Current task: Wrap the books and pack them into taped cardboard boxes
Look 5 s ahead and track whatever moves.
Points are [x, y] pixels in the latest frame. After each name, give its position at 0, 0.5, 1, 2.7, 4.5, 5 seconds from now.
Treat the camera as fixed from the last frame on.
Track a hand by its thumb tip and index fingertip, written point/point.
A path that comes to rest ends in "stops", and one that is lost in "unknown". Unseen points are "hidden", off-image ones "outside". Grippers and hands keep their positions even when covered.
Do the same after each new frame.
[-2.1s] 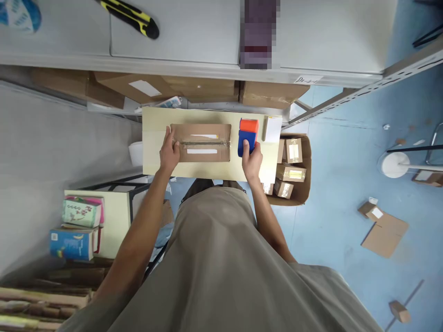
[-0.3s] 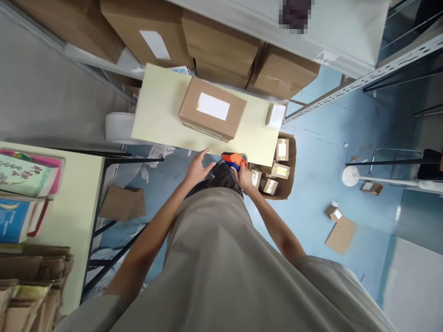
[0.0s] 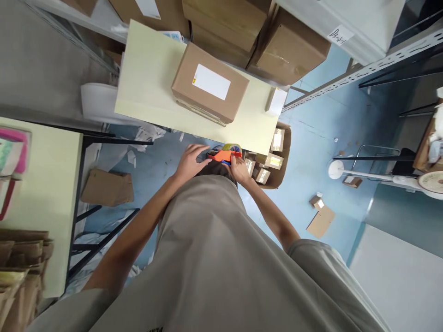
taped brown cardboard box: [210, 85] [210, 85] [210, 85] hidden [201, 78] [195, 69]
orange and blue tape dispenser: [226, 156] [225, 157] [230, 157] [248, 135] [213, 124] [197, 120]
right hand: [221, 164]/[227, 159] [219, 167]/[224, 160] [228, 166]/[232, 157] [253, 139]/[255, 135] [222, 124]/[220, 122] [204, 119]/[200, 119]

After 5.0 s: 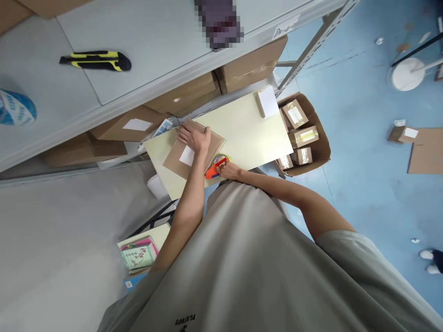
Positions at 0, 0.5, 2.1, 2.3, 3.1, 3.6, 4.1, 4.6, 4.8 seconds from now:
taped brown cardboard box: [193, 151] [197, 149] [199, 156] [196, 160] [196, 160] [203, 153] [201, 154] [199, 157] [206, 154]
orange and blue tape dispenser: [217, 167] [251, 126] [225, 110] [225, 116] [140, 27] [147, 30] stops
left hand: [210, 127]/[185, 120] [207, 130]/[187, 122] [225, 146]/[216, 130] [223, 139]/[206, 123] [186, 110]/[178, 92] [221, 150]/[220, 147] [223, 149]/[221, 145] [158, 131]/[173, 142] [166, 133]/[184, 145]
right hand: [221, 171]/[219, 170] [253, 134]/[252, 126] [221, 118]/[226, 125] [221, 118]/[226, 120] [155, 53]/[130, 6] [237, 142]/[233, 136] [226, 137]/[215, 136] [223, 138]/[220, 143] [233, 131]/[227, 138]

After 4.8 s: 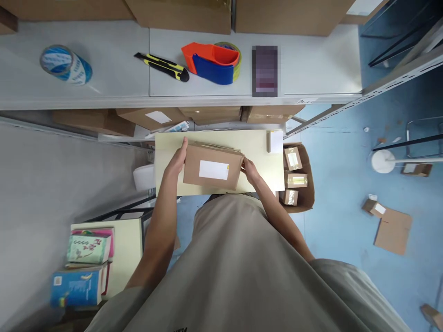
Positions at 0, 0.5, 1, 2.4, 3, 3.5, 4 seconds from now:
taped brown cardboard box: [213, 166] [239, 167] [240, 172] [242, 155] stops
white adhesive label: hidden hidden hidden hidden hidden [279, 150] [288, 188]
left hand: [188, 137]/[196, 151] [224, 167]/[220, 172] [228, 171]/[224, 171] [254, 161]/[255, 152] [273, 158]/[274, 145] [275, 163]/[276, 156] [293, 159]/[287, 161]
right hand: [243, 156]/[234, 159] [260, 164]/[264, 167] [260, 170]/[267, 180] [276, 137]/[272, 132] [282, 148]/[277, 149] [283, 166]/[279, 168] [284, 184]/[285, 183]

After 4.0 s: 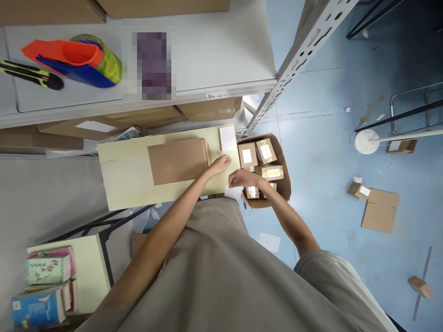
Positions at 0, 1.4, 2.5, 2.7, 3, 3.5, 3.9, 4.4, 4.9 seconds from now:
white adhesive label: [233, 191] [113, 194] [76, 207] [87, 199] [95, 206] [110, 197] [123, 182] [158, 183] [166, 185]
left hand: [235, 158]/[233, 160] [86, 207]/[103, 204] [81, 206]/[88, 205] unknown
right hand: [228, 187]/[231, 186] [111, 178]/[129, 173] [84, 206]/[86, 208] [95, 205]/[99, 206] [96, 208]/[104, 208] [113, 203]/[120, 203] [120, 203]/[118, 204] [159, 173]/[161, 170] [174, 176]/[175, 176]

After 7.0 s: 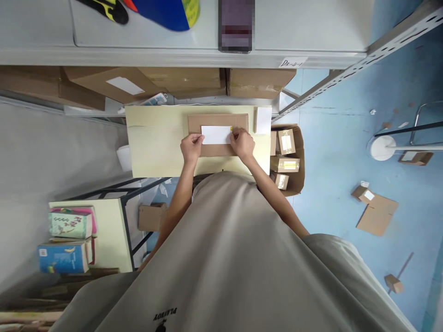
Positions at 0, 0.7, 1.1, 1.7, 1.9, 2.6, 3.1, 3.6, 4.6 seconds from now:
left hand: [203, 136]/[203, 137] [203, 137]/[202, 137] [203, 137]/[203, 137] [203, 137]/[203, 137] [203, 137]/[203, 136] [203, 137]/[203, 136] [203, 136]/[203, 136] [203, 137]/[203, 137] [193, 136]/[194, 134]
right hand: [233, 134]/[233, 138] [230, 145]/[229, 141] [229, 139]/[228, 128] [227, 139]/[224, 130] [228, 138]/[224, 128] [222, 141]/[218, 131] [216, 142]/[211, 131] [214, 152]/[209, 141] [207, 150]/[200, 139]

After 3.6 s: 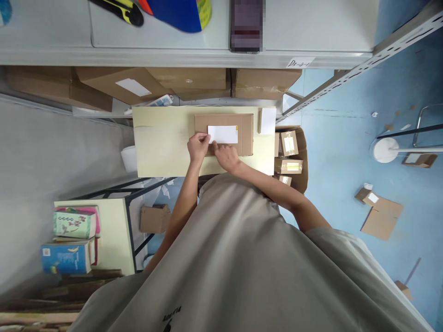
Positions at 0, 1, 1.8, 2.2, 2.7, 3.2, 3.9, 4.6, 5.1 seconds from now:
taped brown cardboard box: [224, 135] [224, 135] [222, 135] [233, 174] [292, 195] [306, 152] [295, 148] [288, 145] [288, 145]
white adhesive label: [223, 135] [221, 135] [217, 129] [230, 152] [286, 172] [295, 145] [290, 145] [286, 146] [286, 146]
left hand: [209, 136]/[209, 137] [199, 136]/[200, 134] [203, 159]/[197, 150] [210, 186]/[201, 179] [271, 209]/[265, 200] [307, 174]/[303, 173] [308, 176]/[304, 175] [248, 173]/[250, 166] [107, 238]/[114, 230]
right hand: [220, 151]/[215, 141] [213, 149]/[206, 138] [250, 158]/[248, 150] [268, 184]/[262, 175] [327, 203]/[320, 198] [322, 143]/[324, 143] unknown

